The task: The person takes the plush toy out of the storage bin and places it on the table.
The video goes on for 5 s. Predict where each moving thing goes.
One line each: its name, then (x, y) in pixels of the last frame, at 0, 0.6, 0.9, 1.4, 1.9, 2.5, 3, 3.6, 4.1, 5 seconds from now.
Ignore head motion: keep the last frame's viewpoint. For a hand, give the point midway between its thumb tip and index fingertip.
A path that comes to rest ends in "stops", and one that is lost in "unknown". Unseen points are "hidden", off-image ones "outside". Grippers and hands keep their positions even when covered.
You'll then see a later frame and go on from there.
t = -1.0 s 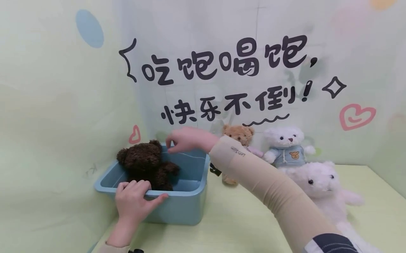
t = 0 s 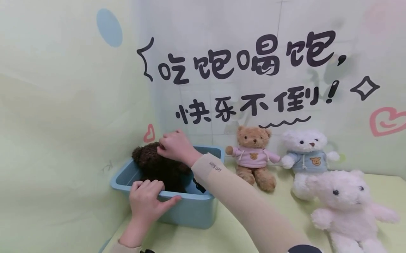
dark brown teddy bear: (164, 170) (166, 171) (167, 172) (168, 173) (167, 173) (168, 173) (169, 174) (171, 173) stops
right hand: (156, 149) (148, 152) (150, 155) (151, 160) (153, 163) (156, 168) (149, 159) (150, 160) (151, 160) (154, 161)

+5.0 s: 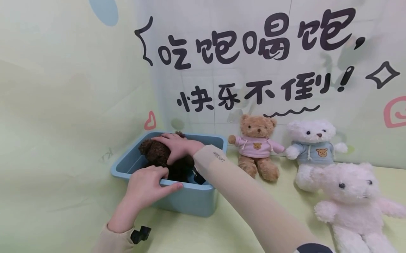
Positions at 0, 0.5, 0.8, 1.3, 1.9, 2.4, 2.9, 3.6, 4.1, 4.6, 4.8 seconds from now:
dark brown teddy bear: (173, 164) (173, 163) (174, 163) (174, 163) (173, 160) (172, 147) (176, 132) (189, 111) (206, 103) (239, 116) (248, 126)
right hand: (154, 151) (151, 147) (155, 149) (152, 150) (157, 144) (161, 126) (167, 103) (182, 77) (203, 65) (236, 76) (246, 85)

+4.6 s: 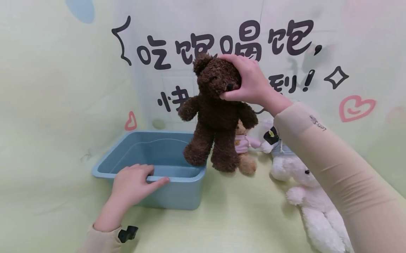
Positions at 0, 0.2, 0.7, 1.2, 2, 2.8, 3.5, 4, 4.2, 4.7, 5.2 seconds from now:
dark brown teddy bear: (218, 113) (226, 122) (242, 137) (245, 162) (241, 180) stops
left hand: (152, 182) (152, 182) (151, 182) (152, 183) (152, 182) (152, 182) (152, 182) (153, 180) (156, 166) (165, 123) (167, 118)
right hand: (214, 77) (223, 85) (240, 102) (238, 129) (232, 150) (233, 143) (263, 128) (303, 129) (312, 129) (317, 128) (308, 127)

